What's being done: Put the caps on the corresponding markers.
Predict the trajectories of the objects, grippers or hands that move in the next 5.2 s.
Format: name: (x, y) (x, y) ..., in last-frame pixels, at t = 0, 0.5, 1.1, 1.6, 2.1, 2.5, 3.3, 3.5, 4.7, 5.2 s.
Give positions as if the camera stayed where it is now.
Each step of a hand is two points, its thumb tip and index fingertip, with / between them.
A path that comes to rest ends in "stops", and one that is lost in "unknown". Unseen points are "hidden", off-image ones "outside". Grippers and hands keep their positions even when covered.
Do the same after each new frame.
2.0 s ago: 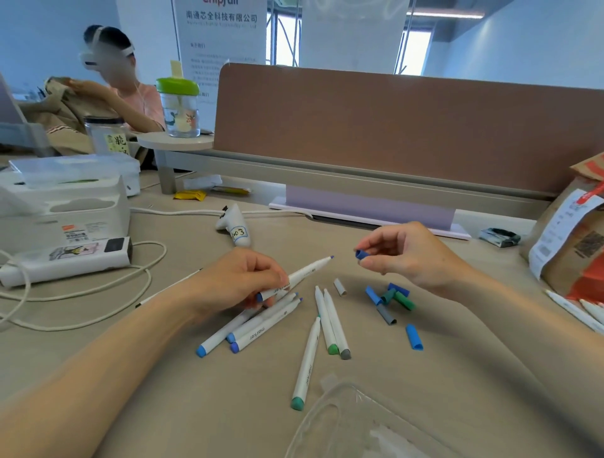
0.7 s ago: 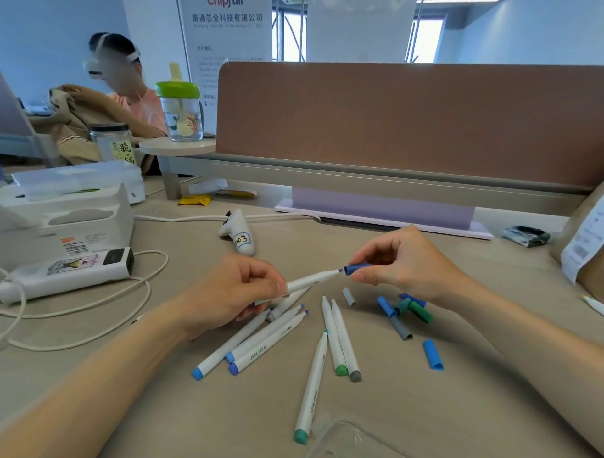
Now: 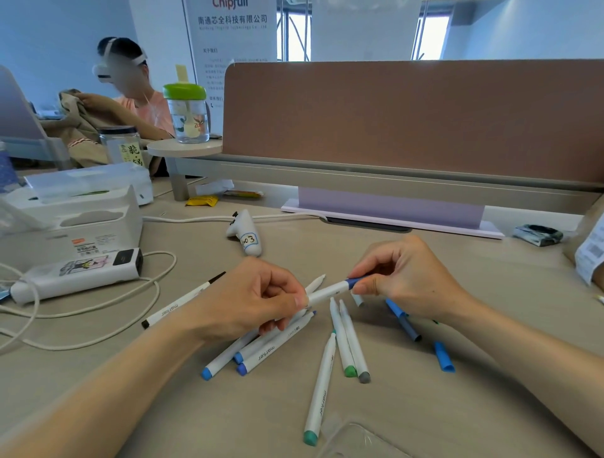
white marker with dark blue end: (314, 297) (238, 265) (243, 298) (258, 288) (258, 288) hidden hidden hidden hidden hidden
dark blue cap: (355, 282) (265, 255) (267, 286) (274, 288) stops
white marker with light blue end: (233, 350) (233, 350) (233, 350) (233, 350) (236, 346) (246, 327) (284, 319) (287, 324) (252, 307) (240, 320)
light blue cap: (394, 308) (394, 308) (394, 308) (394, 308) (394, 308) (383, 293) (349, 274) (345, 276) (288, 272) (279, 294)
left hand: (302, 299)/(303, 313) (235, 266)/(234, 275) (253, 308)/(236, 303) (269, 313)/(251, 317) (259, 324)/(244, 333) (266, 300)/(257, 311) (298, 301)/(300, 313) (301, 302)/(304, 313) (271, 286)/(270, 295) (274, 295)/(254, 298)
right hand: (352, 287)/(346, 278) (368, 256)/(363, 258) (365, 270)/(358, 273) (382, 277)/(386, 288) (380, 287)/(401, 300) (378, 295)/(389, 300) (358, 273)/(352, 265) (351, 280)/(347, 269) (360, 257)/(354, 271) (362, 266)/(359, 278)

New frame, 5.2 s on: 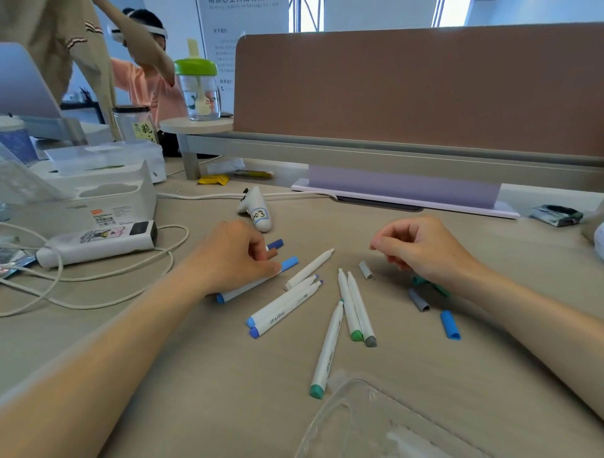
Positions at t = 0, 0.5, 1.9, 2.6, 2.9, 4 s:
white marker with royal blue end: (287, 309) (285, 309) (298, 279) (303, 279) (318, 265) (332, 263)
royal blue cap: (432, 271) (432, 271) (432, 271) (409, 240) (387, 238) (358, 253)
left hand: (283, 265)/(264, 267) (312, 307)/(288, 300) (314, 262)/(310, 278) (318, 264)/(314, 276) (323, 262)/(318, 274) (329, 264)/(328, 271)
right hand: (371, 238)/(368, 249) (451, 311)/(434, 296) (408, 270)/(410, 255) (406, 249)/(393, 243) (382, 244)/(381, 239) (361, 251)/(357, 255)

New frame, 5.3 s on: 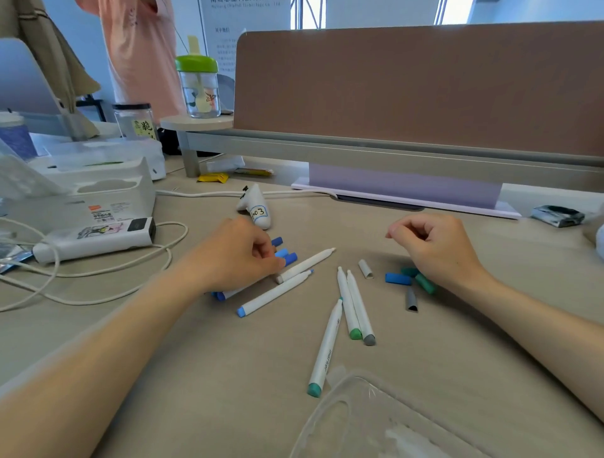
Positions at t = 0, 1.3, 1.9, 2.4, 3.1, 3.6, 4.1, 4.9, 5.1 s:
white marker with sky blue end: (275, 293) (287, 274) (301, 285) (311, 287) (288, 246) (286, 261) hidden hidden hidden
sky blue cap: (398, 279) (383, 263) (356, 263) (353, 274) (317, 229) (303, 253) stops
all-white marker: (306, 264) (306, 264) (306, 264) (306, 264) (306, 264) (306, 264) (312, 261) (333, 265) (334, 265)
white cap: (365, 268) (365, 268) (365, 268) (365, 268) (365, 268) (365, 268) (365, 268) (380, 255) (380, 256)
left hand: (284, 258)/(270, 269) (298, 265)/(286, 279) (313, 277)/(306, 290) (323, 281)/(316, 293) (295, 244)/(290, 255) (283, 262)/(272, 267) (311, 274)/(290, 274) (309, 268)/(300, 270) (310, 270)/(300, 269)
right hand: (393, 226)/(385, 238) (383, 264)/(384, 264) (364, 262)/(356, 258) (359, 274)/(360, 268) (409, 220)/(402, 235) (384, 257)/(378, 258) (378, 275)/(354, 263) (380, 257)/(379, 255) (379, 260)/(377, 257)

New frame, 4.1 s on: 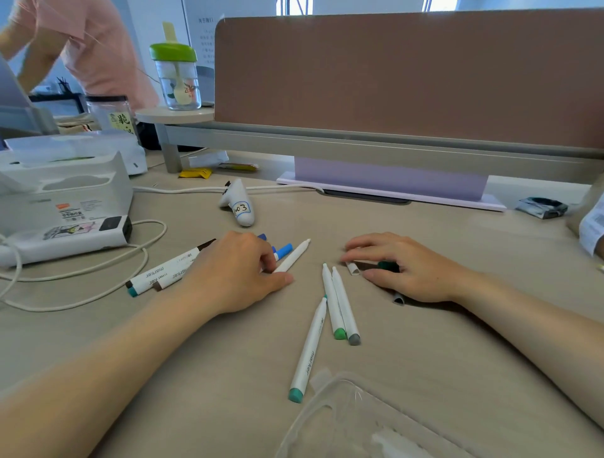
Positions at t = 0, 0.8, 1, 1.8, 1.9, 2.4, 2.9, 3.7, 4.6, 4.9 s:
all-white marker: (290, 260) (313, 264) (314, 264) (310, 264) (311, 261) (316, 260) (290, 246) (279, 267) stops
white cap: (353, 268) (365, 250) (365, 252) (354, 255) (355, 254) (356, 254) (322, 231) (297, 243) stops
white marker with gray end: (346, 306) (346, 306) (346, 306) (346, 306) (346, 306) (346, 306) (346, 306) (346, 306) (330, 286) (310, 262)
gray cap: (399, 298) (399, 298) (399, 298) (399, 298) (399, 298) (399, 298) (399, 298) (399, 298) (395, 287) (375, 286)
white marker with green end: (333, 301) (333, 301) (333, 301) (333, 301) (333, 301) (333, 301) (333, 301) (332, 316) (267, 320) (267, 320)
white marker with teal end: (309, 349) (309, 349) (309, 349) (309, 349) (309, 349) (309, 349) (309, 349) (308, 353) (258, 364) (258, 364)
left hand: (295, 272)/(273, 273) (293, 266)/(283, 268) (294, 267)/(283, 267) (300, 266)/(295, 261) (300, 265)/(297, 260) (303, 264)/(300, 258) (280, 250)/(275, 249) (347, 307)/(342, 301) (328, 282)/(304, 287) (304, 263)/(285, 273)
right hand: (364, 271)/(339, 259) (366, 253)/(364, 251) (365, 256)/(362, 253) (363, 257)/(363, 250) (364, 256)/(364, 248) (364, 257)/(365, 249) (379, 229)/(373, 233) (389, 245)/(372, 244) (407, 282)/(393, 276) (376, 284)/(385, 281)

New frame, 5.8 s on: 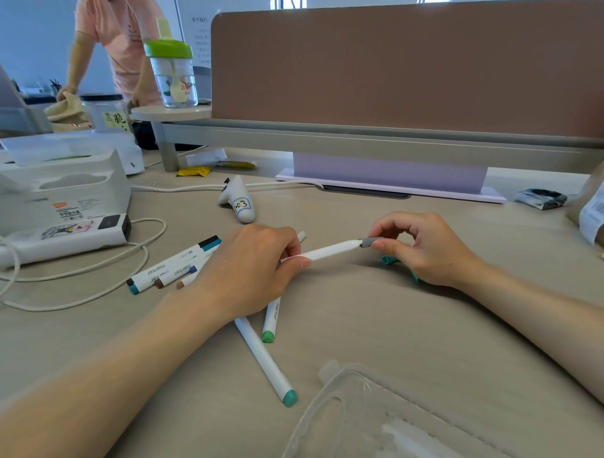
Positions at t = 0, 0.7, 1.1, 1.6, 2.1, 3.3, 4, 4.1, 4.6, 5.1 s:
white marker with gray end: (323, 252) (320, 245) (320, 247) (311, 237) (267, 246) stops
gray cap: (370, 243) (368, 239) (368, 241) (354, 229) (294, 233) (287, 235) stops
white marker with green end: (272, 316) (272, 316) (272, 316) (272, 316) (272, 316) (267, 306) (276, 276) (277, 274) (305, 265) (313, 269)
green cap: (415, 277) (415, 277) (415, 277) (415, 277) (415, 277) (415, 277) (400, 260) (381, 260) (355, 253) (348, 260)
teal cap: (390, 260) (390, 260) (390, 260) (390, 260) (390, 260) (390, 260) (377, 259) (356, 257) stops
left hand: (309, 251)/(298, 252) (313, 257)/(298, 228) (313, 257)/(298, 231) (298, 246)/(286, 230) (263, 246)/(253, 247) (296, 286)/(264, 291) (295, 256)/(279, 267) (297, 255)/(282, 265) (309, 264)/(302, 267) (318, 270)/(313, 272)
right hand: (370, 244)/(368, 242) (371, 243)/(372, 232) (370, 245)/(373, 235) (363, 232)/(361, 226) (384, 218)/(377, 229) (401, 257)/(390, 252) (387, 271)/(391, 268) (383, 270)/(388, 265) (359, 261)/(352, 250) (350, 268)/(347, 255)

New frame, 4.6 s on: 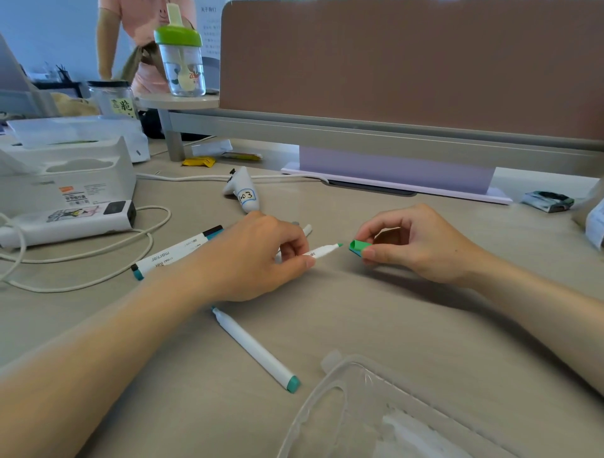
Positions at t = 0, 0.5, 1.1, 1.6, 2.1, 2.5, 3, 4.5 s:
white marker with green end: (311, 255) (319, 260) (319, 259) (297, 260) (291, 269) (291, 269) (291, 269) hidden
green cap: (361, 246) (353, 253) (342, 256) (317, 252) (311, 260) stops
white marker with teal end: (256, 349) (256, 349) (256, 349) (256, 349) (256, 349) (269, 355) (276, 318) (310, 263)
left hand: (313, 256)/(306, 259) (322, 262)/(318, 264) (317, 261)/(311, 261) (301, 259)/(287, 259) (285, 322)/(277, 302) (271, 364)/(267, 347) (285, 296)/(281, 287) (300, 265)/(293, 261)
right hand: (363, 255)/(357, 244) (355, 261)/(352, 248) (349, 262)/(352, 253) (369, 241)/(364, 233) (354, 260)/(350, 241) (355, 259)/(350, 247) (360, 256)/(358, 252) (356, 256)/(350, 253)

